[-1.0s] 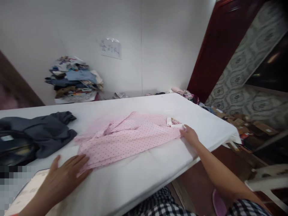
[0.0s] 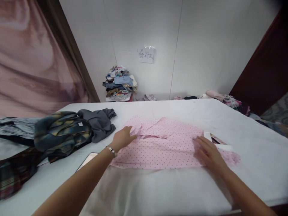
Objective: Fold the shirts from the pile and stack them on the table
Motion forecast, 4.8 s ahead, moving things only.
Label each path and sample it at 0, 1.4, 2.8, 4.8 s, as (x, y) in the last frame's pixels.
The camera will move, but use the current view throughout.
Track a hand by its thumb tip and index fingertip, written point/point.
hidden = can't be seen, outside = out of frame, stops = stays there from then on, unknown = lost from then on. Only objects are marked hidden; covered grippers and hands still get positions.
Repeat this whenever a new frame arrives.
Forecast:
pink polka-dot shirt: (166, 145) (161, 146) (166, 144) (157, 139)
left hand: (136, 136)/(132, 130) (132, 117)/(126, 117) (125, 134)/(121, 138) (122, 116)/(120, 117)
right hand: (199, 149)/(195, 141) (181, 102)/(181, 100) (211, 132)/(212, 132) (190, 99)/(189, 101)

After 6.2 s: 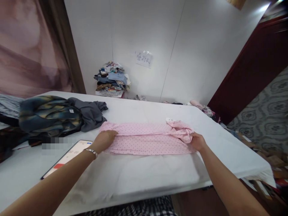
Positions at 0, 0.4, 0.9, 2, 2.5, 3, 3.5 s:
pink polka-dot shirt: (148, 139) (145, 138) (142, 138) (146, 139) (148, 139) (145, 139) (143, 145)
left hand: (114, 135)/(118, 134) (133, 134)/(134, 129) (165, 141)/(162, 136) (129, 154)/(130, 148) (128, 145)/(126, 146) unknown
right hand: (190, 133)/(184, 130) (179, 142)/(174, 143) (186, 131)/(186, 127) (187, 132)/(188, 127) (188, 134)/(187, 129) (186, 133)/(186, 128) (186, 132)/(186, 131)

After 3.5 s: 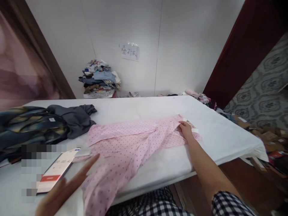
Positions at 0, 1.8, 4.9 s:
pink polka-dot shirt: (137, 142) (143, 137) (143, 137)
right hand: (178, 124)/(179, 122) (178, 124)/(180, 116) (157, 130)/(156, 124)

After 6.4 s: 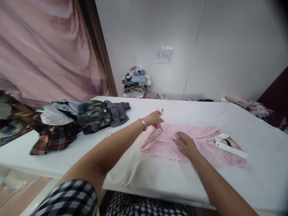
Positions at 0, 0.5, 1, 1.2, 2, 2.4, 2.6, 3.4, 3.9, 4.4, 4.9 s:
pink polka-dot shirt: (189, 143) (186, 141) (163, 139) (162, 139) (176, 140) (175, 142) (174, 142) (167, 122) (160, 149) (159, 150) (162, 152)
right hand: (177, 140)/(176, 134) (183, 136)/(180, 133) (181, 137)/(177, 137) (178, 138)/(173, 137) (180, 148)/(180, 138) (191, 164)/(190, 162) (187, 155)/(184, 156) (182, 128)/(182, 126) (179, 164)/(172, 159) (181, 144)/(184, 137) (180, 156)/(184, 143)

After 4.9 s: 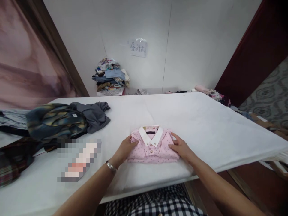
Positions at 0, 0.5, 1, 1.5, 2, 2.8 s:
pink polka-dot shirt: (153, 146) (153, 146) (151, 146) (153, 148) (152, 143) (165, 135)
left hand: (140, 141)/(140, 136) (138, 142)/(138, 135) (146, 144)/(144, 134) (143, 147)/(141, 136) (146, 150)/(149, 148) (141, 157)/(143, 144)
right hand: (169, 144)/(171, 133) (169, 142)/(168, 132) (158, 146)/(156, 133) (161, 144)/(159, 135) (164, 167)/(159, 166) (172, 136)/(169, 132)

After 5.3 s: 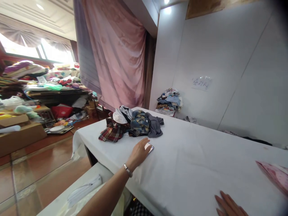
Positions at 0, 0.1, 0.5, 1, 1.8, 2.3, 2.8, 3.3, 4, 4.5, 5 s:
dark gray shirt: (154, 125) (154, 125) (159, 125) (166, 123) (192, 151) (190, 151) (190, 151) (194, 159) (200, 170) (201, 173) (212, 179)
left hand: (150, 145)/(150, 141) (153, 140)/(152, 135) unknown

